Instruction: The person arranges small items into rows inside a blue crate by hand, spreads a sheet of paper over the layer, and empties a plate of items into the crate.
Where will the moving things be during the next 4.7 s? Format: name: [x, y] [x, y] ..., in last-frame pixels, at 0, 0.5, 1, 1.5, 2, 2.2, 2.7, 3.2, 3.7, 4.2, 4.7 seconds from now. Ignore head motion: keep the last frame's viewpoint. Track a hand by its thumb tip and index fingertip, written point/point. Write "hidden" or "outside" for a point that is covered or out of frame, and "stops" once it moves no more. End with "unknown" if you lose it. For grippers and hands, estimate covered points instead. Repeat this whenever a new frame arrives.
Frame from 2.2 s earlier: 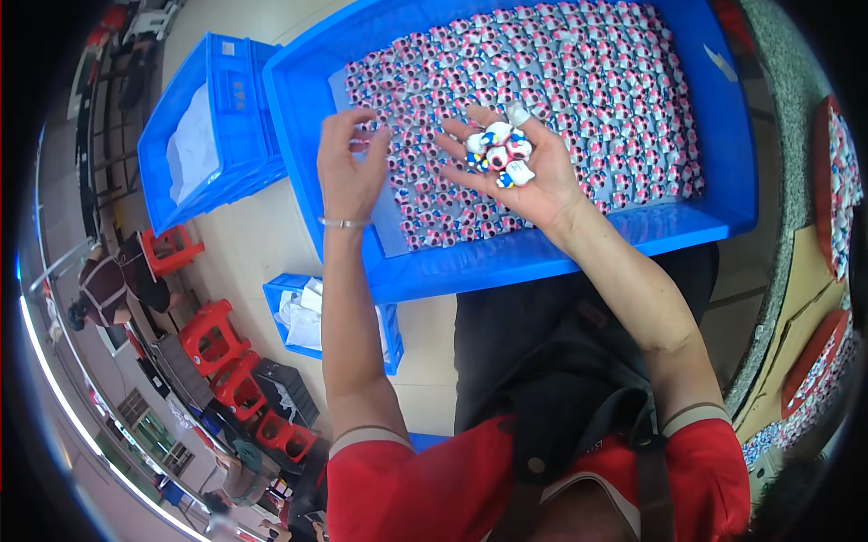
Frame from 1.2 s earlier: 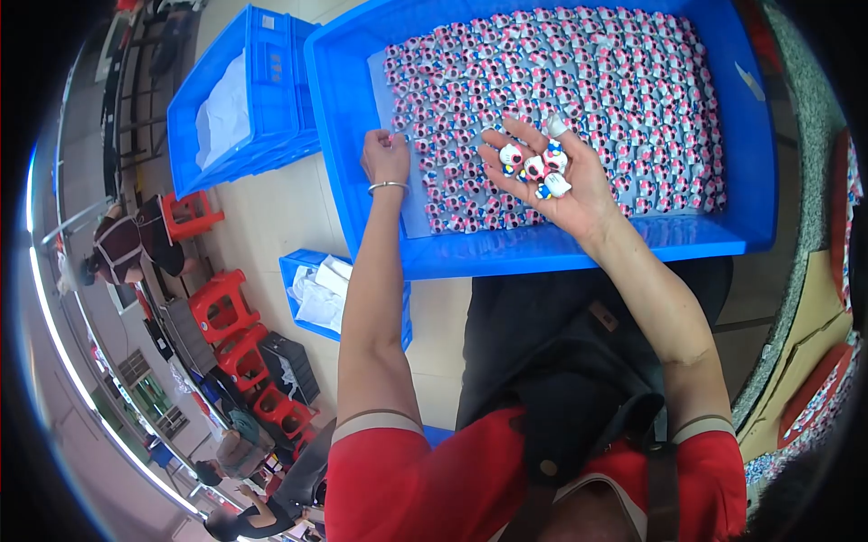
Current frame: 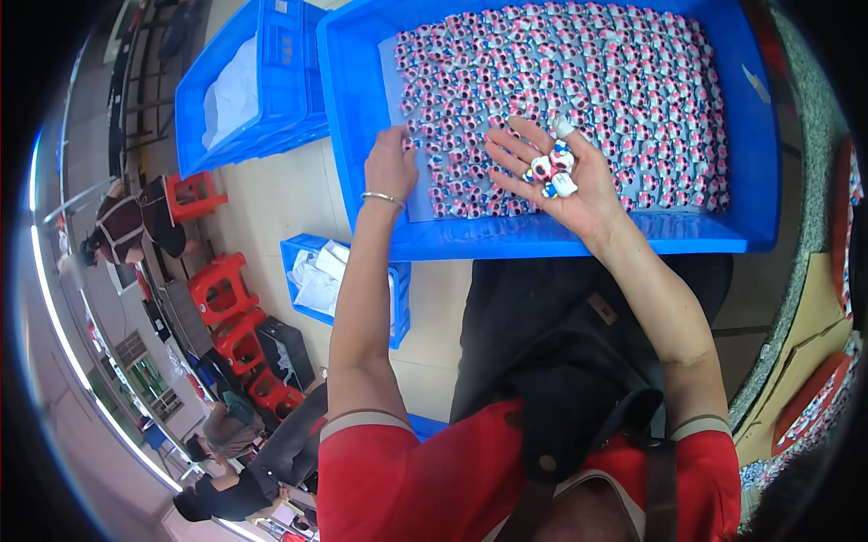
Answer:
small white, pink and blue figurine: hidden hidden [468, 152] [413, 147] [415, 149] hidden hidden hidden hidden hidden hidden
small white, pink and blue figurine: hidden hidden hidden hidden hidden hidden [490, 166] [418, 161] [421, 174] [421, 174] hidden
small white, pink and blue figurine: hidden hidden hidden hidden hidden hidden [561, 157] [572, 161] [534, 159] [519, 169] [429, 179]
left hand: [415, 151]/[408, 133] [433, 144]/[424, 123] [456, 164]/[457, 143] [414, 154]/[415, 137] [415, 165]/[408, 148] [416, 152]/[408, 132] [494, 182]/[493, 150] [412, 185]/[416, 165] [514, 171]/[504, 151] [534, 188]/[520, 149] [438, 190]/[436, 171]
right hand: [561, 118]/[510, 123] [561, 117]/[510, 116] [553, 124]/[504, 126] [556, 125]/[507, 130] [556, 127]/[505, 131] [560, 126]/[508, 129] [564, 126]/[551, 140] [574, 130]/[560, 145] [571, 130]/[519, 126] [545, 136]/[497, 135] [573, 160]/[528, 152]

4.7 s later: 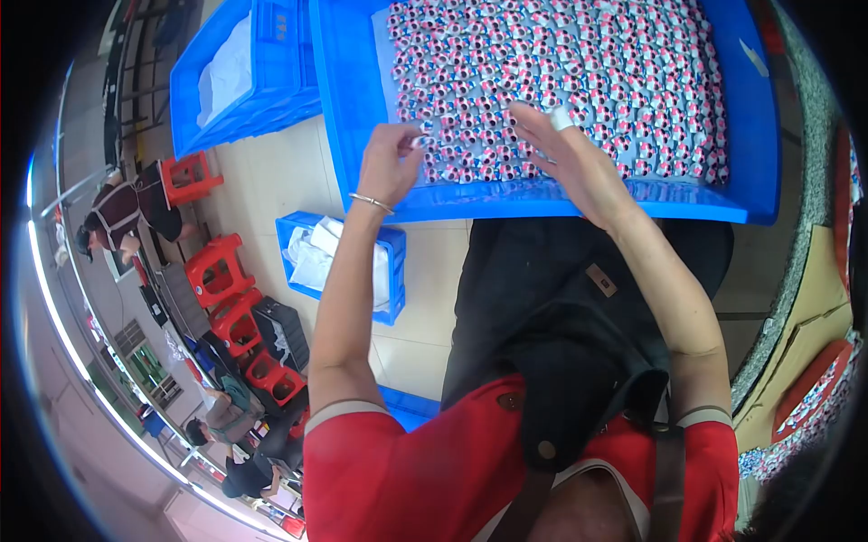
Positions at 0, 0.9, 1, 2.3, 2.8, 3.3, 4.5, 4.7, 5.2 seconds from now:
small white, pink and blue figurine: [419, 141] [494, 123] [548, 151] hidden hidden hidden hidden hidden hidden
small white, pink and blue figurine: hidden hidden hidden [535, 168] [557, 156] [559, 149] [409, 169] hidden hidden
left hand: [428, 151]/[426, 133] [513, 132]/[508, 120] [570, 150]/[573, 140] [477, 162]/[495, 135] [407, 160]/[411, 142] [402, 167]/[412, 147] [409, 185]/[405, 173] [406, 180]/[405, 159] [402, 176]/[410, 158]

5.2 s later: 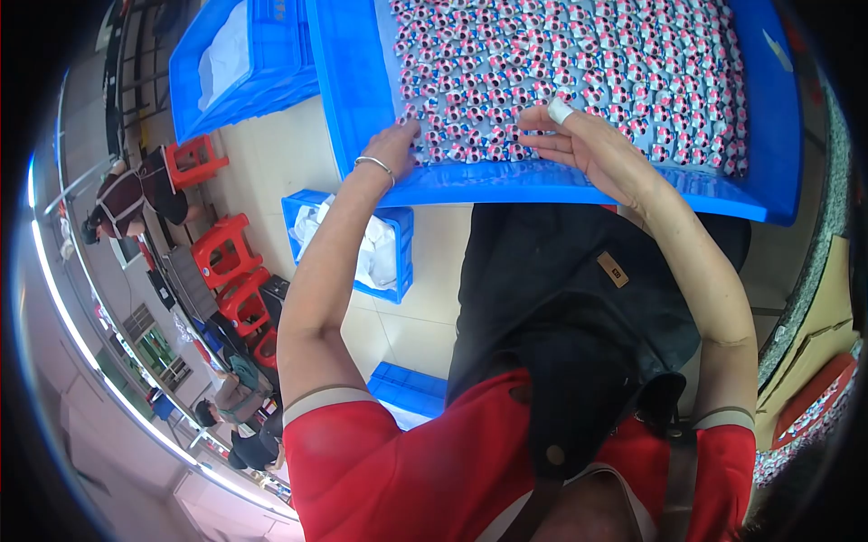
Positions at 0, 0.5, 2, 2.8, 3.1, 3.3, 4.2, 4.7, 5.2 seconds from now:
left hand: [406, 155]/[414, 136] [400, 143]/[396, 122] [414, 141]/[401, 115] [407, 65]/[387, 37] [401, 55]/[380, 28] [398, 35]/[373, 11] [373, 25]/outside [363, 26]/outside [391, 7]/outside
right hand: [558, 101]/[524, 120] [553, 105]/[524, 123] [552, 105]/[526, 118] [557, 103]/[530, 114] [558, 102]/[531, 113] [558, 97]/[531, 110] [472, 200]/[416, 232] unknown

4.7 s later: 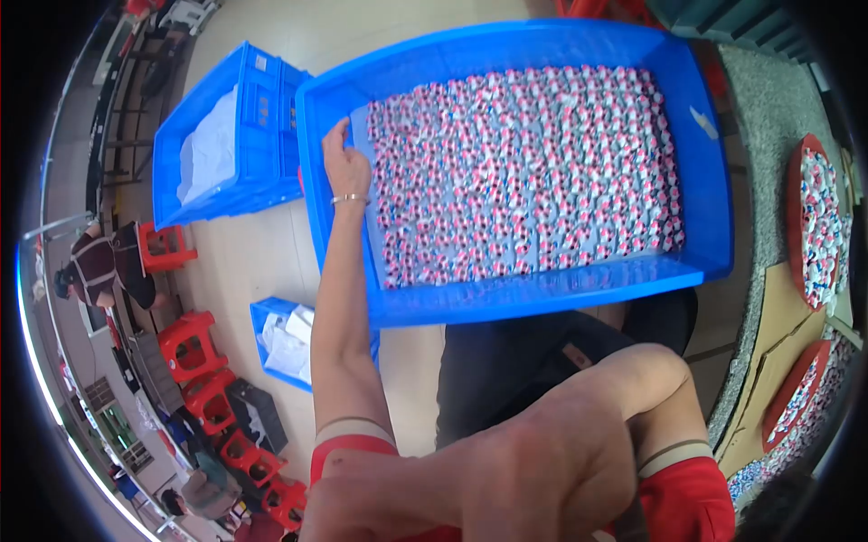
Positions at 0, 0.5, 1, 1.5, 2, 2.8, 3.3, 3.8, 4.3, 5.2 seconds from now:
left hand: [346, 154]/[344, 123] [369, 134]/[373, 102] [379, 126]/[386, 98] [390, 124]/[403, 95] [409, 116]/[423, 88] [458, 103]/[473, 80] [480, 100]/[498, 77] [506, 96]/[526, 72] [534, 94]/[554, 73] [577, 90]/[598, 70]
right hand: outside [541, 297]/[507, 279] [595, 284]/[581, 259] [595, 282]/[581, 258] [595, 285]/[582, 259] [593, 284]/[584, 261] [594, 285]/[587, 261] [593, 285]/[588, 264] stops

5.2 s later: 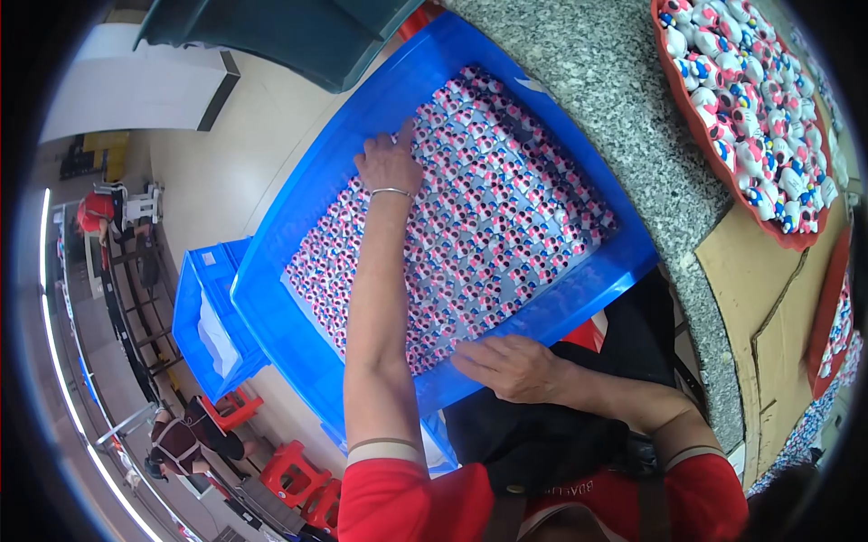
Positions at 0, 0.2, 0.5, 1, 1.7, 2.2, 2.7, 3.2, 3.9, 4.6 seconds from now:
handful of white, pink and blue toy figurines: hidden hidden hidden hidden hidden hidden hidden hidden [365, 380] [354, 347]
left hand: [403, 158]/[409, 120] [410, 147]/[417, 109] [419, 137]/[428, 97] [433, 118]/[443, 81] unknown

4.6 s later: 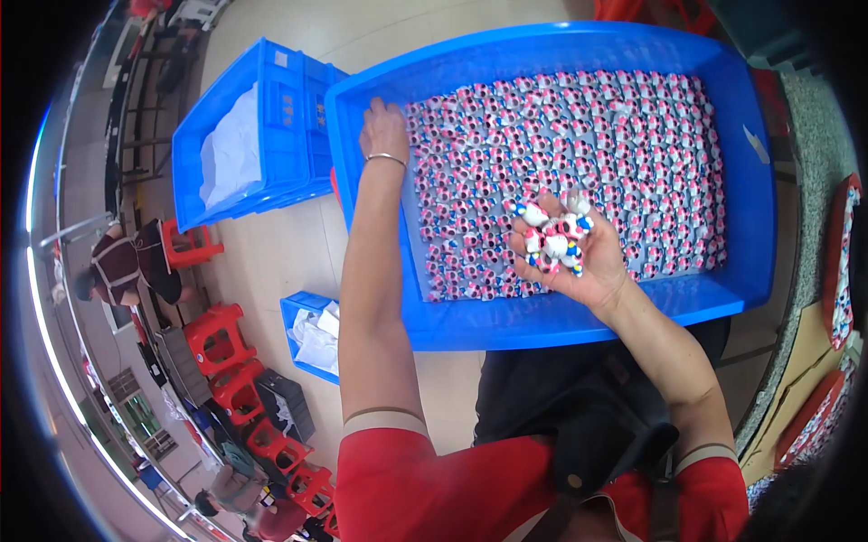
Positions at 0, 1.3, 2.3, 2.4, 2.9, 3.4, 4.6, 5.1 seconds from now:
small white, pink and blue figurine: hidden hidden hidden hidden hidden hidden [421, 183] [420, 166]
left hand: [391, 125]/[391, 116] [395, 141]/[398, 123] [400, 148]/[402, 133] [397, 151]/[401, 137] [541, 235]/[578, 218] [407, 172]/[411, 153] [420, 195]/[422, 175] [419, 175]/[421, 166]
right hand: [576, 193]/[544, 198] [581, 196]/[546, 199] [577, 182]/[537, 184] [583, 180]/[539, 181] [579, 178]/[533, 174] [575, 189]/[532, 195] [568, 197]/[523, 201] [572, 187]/[519, 184]

